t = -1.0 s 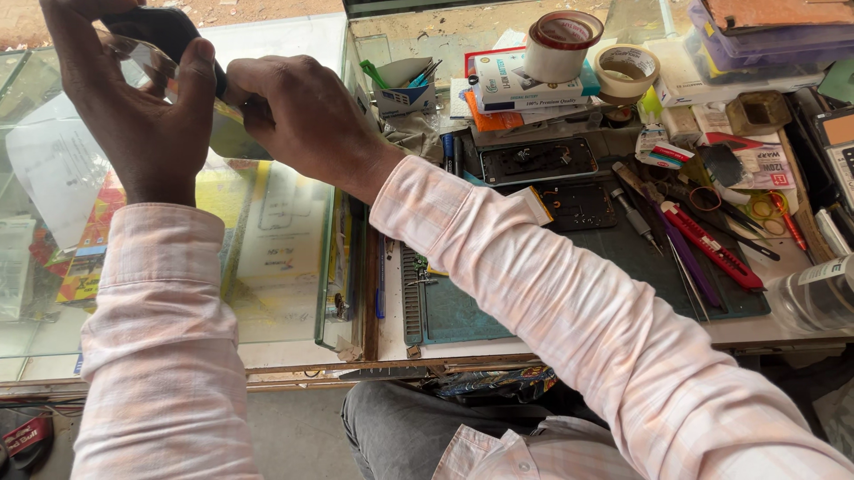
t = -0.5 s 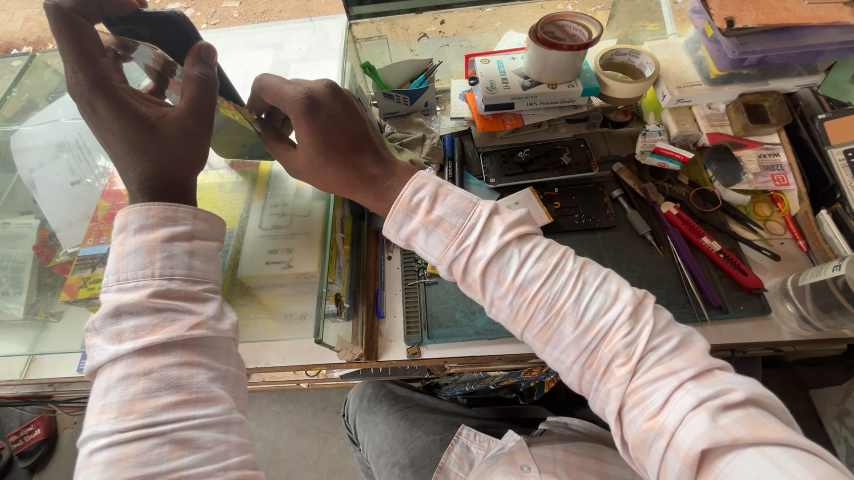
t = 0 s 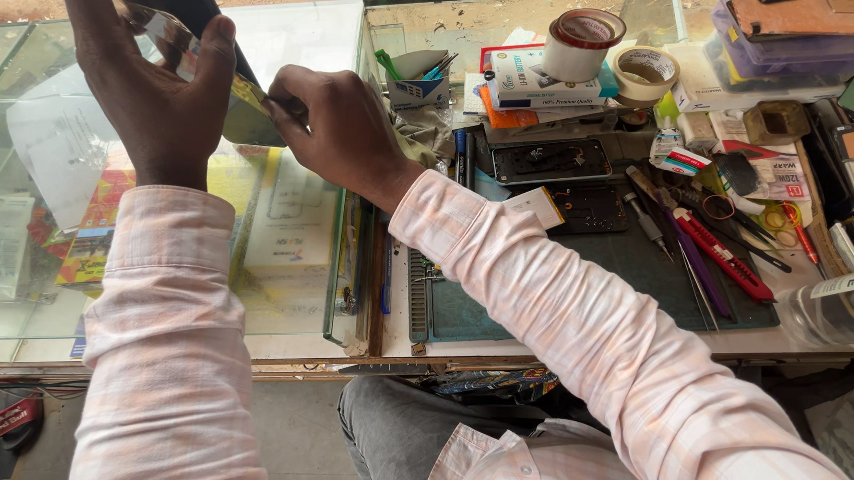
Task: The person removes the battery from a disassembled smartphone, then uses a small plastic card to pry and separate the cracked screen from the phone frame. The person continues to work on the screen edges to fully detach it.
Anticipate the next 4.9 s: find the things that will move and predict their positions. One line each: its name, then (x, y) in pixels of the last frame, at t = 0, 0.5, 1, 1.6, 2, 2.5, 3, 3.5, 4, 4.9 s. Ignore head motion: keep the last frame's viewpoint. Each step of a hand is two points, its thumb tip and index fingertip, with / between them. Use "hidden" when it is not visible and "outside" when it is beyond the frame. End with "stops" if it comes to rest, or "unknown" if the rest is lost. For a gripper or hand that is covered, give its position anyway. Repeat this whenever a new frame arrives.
small black plastic card with yellow lettering: (267, 101) (258, 92) (272, 108) (270, 105) (263, 95) (264, 93) (260, 93) (260, 96) (265, 101) (254, 87)
right hand: (268, 106)/(279, 104) (273, 110)/(284, 107) (278, 120)/(289, 120) (277, 120)/(286, 116) (264, 105)/(278, 103) (269, 97)/(264, 83) (272, 96)/(277, 93) (267, 95)/(267, 93) (268, 109)/(278, 102) (257, 90)/(268, 91)

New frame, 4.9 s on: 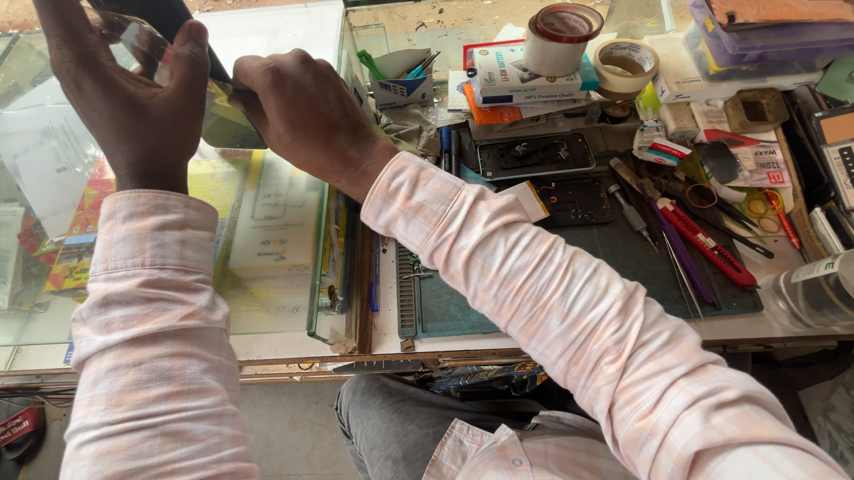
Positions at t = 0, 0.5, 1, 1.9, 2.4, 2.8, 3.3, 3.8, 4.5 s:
disassembled black smartphone: (181, 69) (179, 73) (186, 76) (212, 82) (187, 90) (154, 97) (153, 96) (156, 127) (167, 129)
small black plastic card with yellow lettering: (232, 89) (228, 88) (232, 85) (238, 80) (244, 55) (256, 79) (261, 101) (240, 88) (190, 101)
left hand: (185, 59)/outside (188, 64)/outside (192, 65)/(115, 12) (183, 73)/(141, 28) (130, 68)/(105, 12) (87, 72)/(86, 28) (30, 54)/(70, 87) (63, 41)/(89, 65) (92, 48)/(71, 53)
right hand: (235, 93)/(246, 93) (244, 92)/(252, 87) (232, 96)/(233, 89) (244, 85)/(258, 81) (274, 72)/(279, 66) (283, 91)/(285, 91) (285, 111)/(295, 112) (274, 107)/(274, 103) (234, 125)/(236, 118)

